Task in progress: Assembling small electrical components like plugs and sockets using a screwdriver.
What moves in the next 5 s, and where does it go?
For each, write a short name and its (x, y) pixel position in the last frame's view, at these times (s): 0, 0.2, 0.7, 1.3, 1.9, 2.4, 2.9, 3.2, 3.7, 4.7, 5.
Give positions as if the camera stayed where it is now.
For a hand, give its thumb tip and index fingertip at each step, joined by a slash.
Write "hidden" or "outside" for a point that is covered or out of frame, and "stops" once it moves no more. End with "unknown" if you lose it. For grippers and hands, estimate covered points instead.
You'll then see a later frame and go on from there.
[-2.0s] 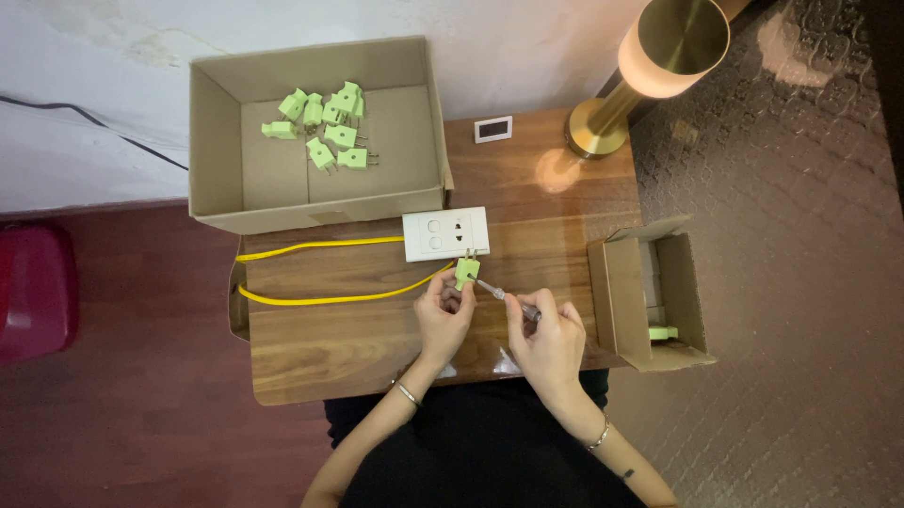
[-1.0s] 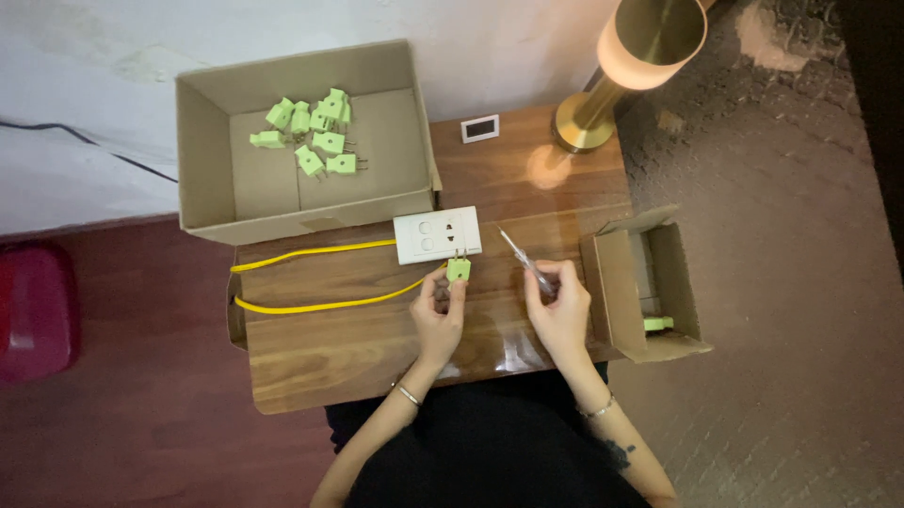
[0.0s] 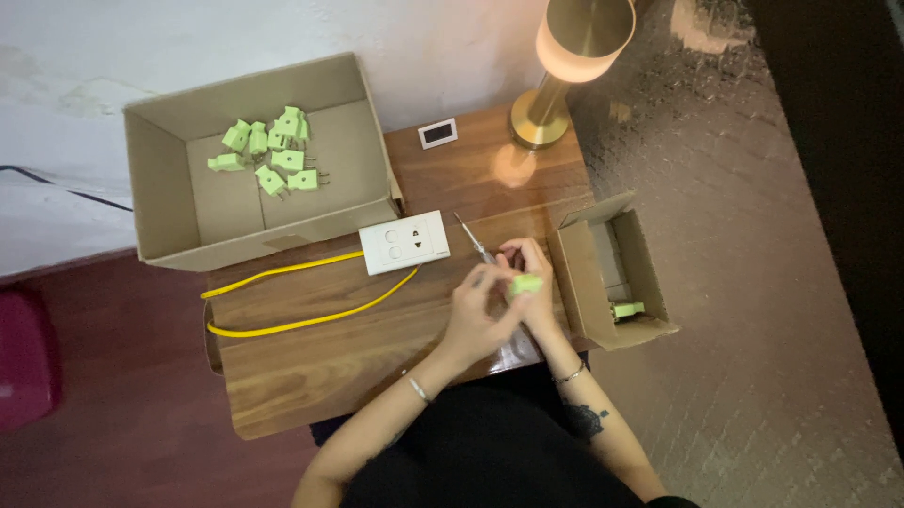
light green two-pin plug: (525, 284) (613, 277) hidden hidden hidden hidden (619, 293) stops
light green two-pin plug: (302, 179) (302, 179) (302, 179) (302, 179) (302, 179) (302, 179) (302, 179) (302, 179) (311, 179) (406, 245) (443, 287)
left hand: (528, 294)/(516, 282) (612, 290)/(610, 272) (625, 282)/(633, 283) (628, 295)/(635, 294) (631, 295)/(630, 294) (631, 295)/(632, 294) (594, 270)/(597, 272) (398, 163)/(396, 155) (301, 186)/(305, 172) (407, 267)/(398, 237) (446, 306)/(439, 280)

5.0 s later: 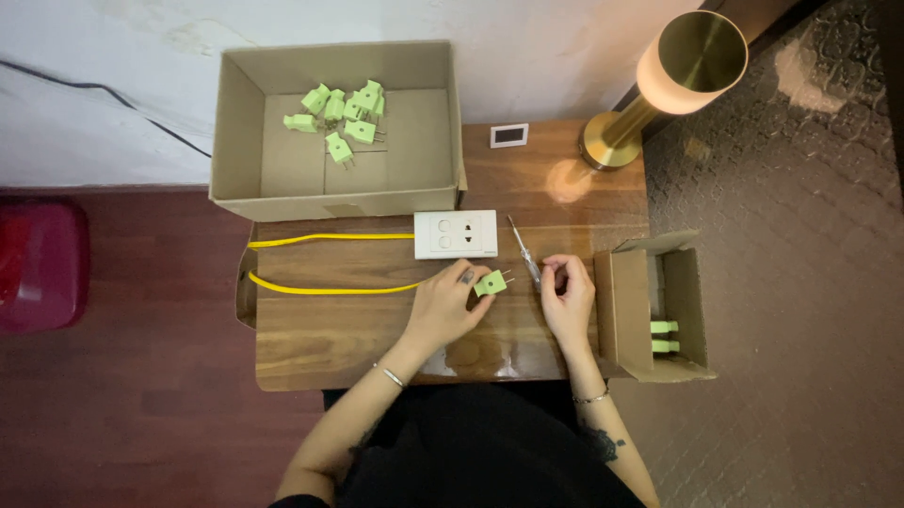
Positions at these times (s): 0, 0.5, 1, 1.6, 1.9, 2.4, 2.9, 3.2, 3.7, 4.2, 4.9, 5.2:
clear-handled tester screwdriver: (524, 251) (524, 251) (525, 254) (541, 253) (539, 278) (519, 281) (518, 280) (513, 280) (507, 278) (502, 287) stops
right hand: (549, 268)/(546, 264) (546, 269)/(545, 263) (525, 272)/(541, 270) (545, 270)/(554, 268) (528, 275)/(537, 267) (501, 279)/(514, 274) (498, 279)/(513, 276) (495, 280)/(510, 275) (493, 281)/(501, 274) (521, 301)/(480, 286) (503, 288)/(497, 288) (502, 289)/(487, 275)

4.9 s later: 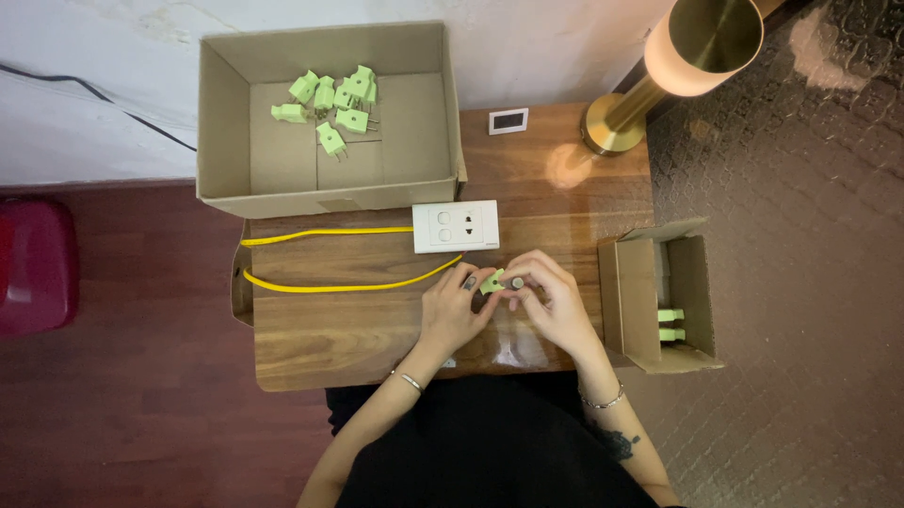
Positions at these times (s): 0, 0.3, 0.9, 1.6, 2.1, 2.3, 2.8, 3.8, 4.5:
right hand: (508, 283)/(502, 284) (507, 285)/(491, 270) (515, 274)/(489, 257) (498, 289)/(498, 276) (502, 284)/(500, 250) (502, 283)/(503, 269) (498, 289)/(495, 249) (496, 292)/(501, 267) (493, 297)/(488, 259)

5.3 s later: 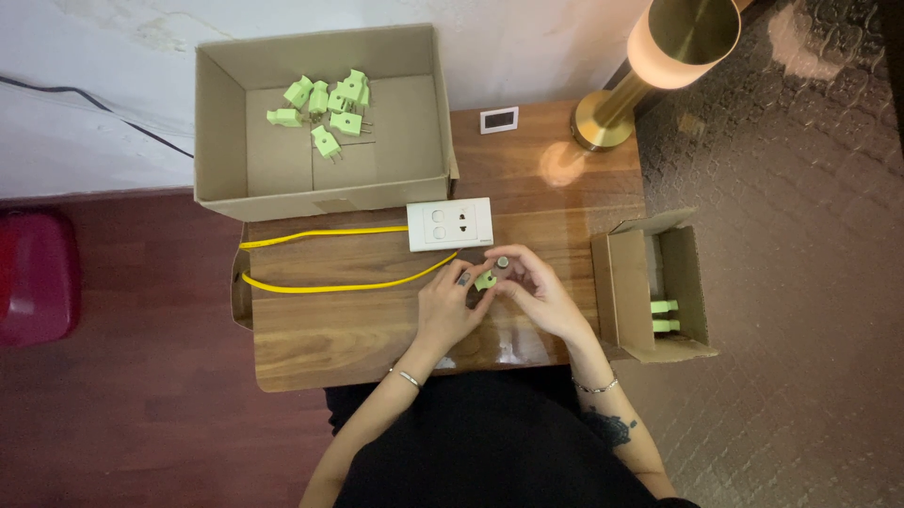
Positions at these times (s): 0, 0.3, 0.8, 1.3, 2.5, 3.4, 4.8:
clear-handled tester screwdriver: (499, 267) (501, 279) (503, 264) (497, 277) (499, 265) (503, 266) (540, 247)
right hand: (497, 281)/(490, 248) (484, 289)/(491, 271) (508, 268)/(485, 248) (484, 286)/(485, 274) (503, 270)/(484, 256) (506, 271)/(487, 254) (534, 246)/(535, 235)

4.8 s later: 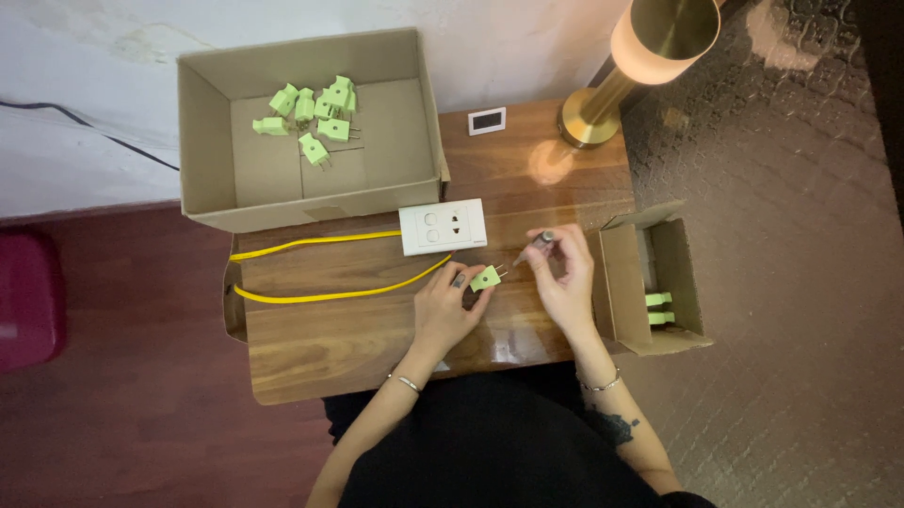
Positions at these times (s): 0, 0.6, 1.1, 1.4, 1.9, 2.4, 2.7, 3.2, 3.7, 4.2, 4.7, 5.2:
clear-handled tester screwdriver: (534, 246) (533, 218) stops
left hand: (490, 291)/(483, 272) (489, 292)/(483, 273) (489, 292)/(483, 271) (489, 293)/(482, 271) (485, 295)/(478, 273) (479, 305)/(477, 283) stops
right hand: (528, 245)/(528, 234) (538, 238)/(542, 237) (532, 248)/(535, 242) (505, 271)/(501, 263) (513, 263)/(506, 258) (499, 289)/(497, 275) (489, 304)/(489, 281) (488, 303)/(488, 282) (503, 279)/(504, 256) (504, 273)/(498, 268) stops

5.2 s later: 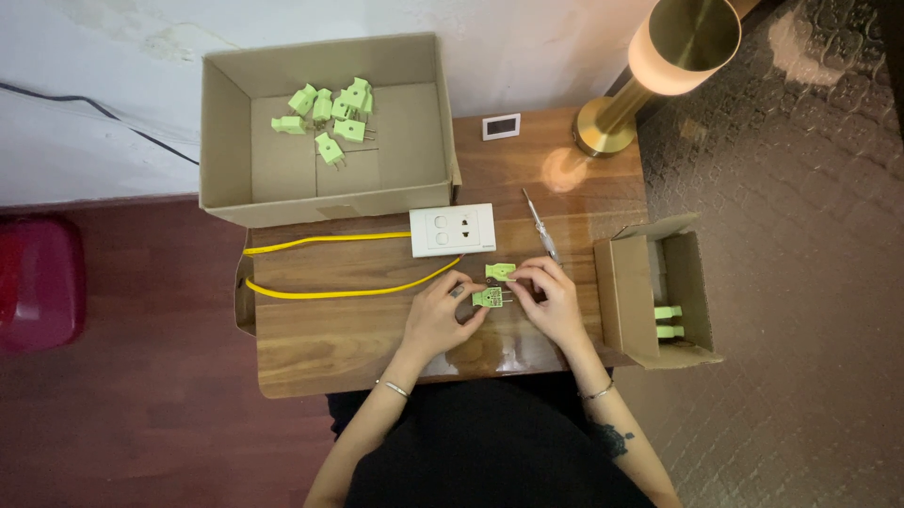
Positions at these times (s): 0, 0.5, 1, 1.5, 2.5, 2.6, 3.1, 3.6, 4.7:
left hand: (484, 312)/(482, 294) (483, 313)/(483, 292) (483, 313)/(485, 292) (484, 312)/(484, 292) (485, 311)/(485, 292) (484, 311)/(485, 292) (483, 312)/(485, 292) (484, 312)/(485, 292) (450, 278)/(455, 265)
right hand: (510, 282)/(509, 278) (513, 277)/(510, 273) (511, 293)/(510, 292) (513, 291)/(511, 290) (509, 306)/(510, 298) (508, 307)/(510, 299) (510, 305)/(510, 300) (518, 292)/(518, 289) (499, 309)/(501, 290)

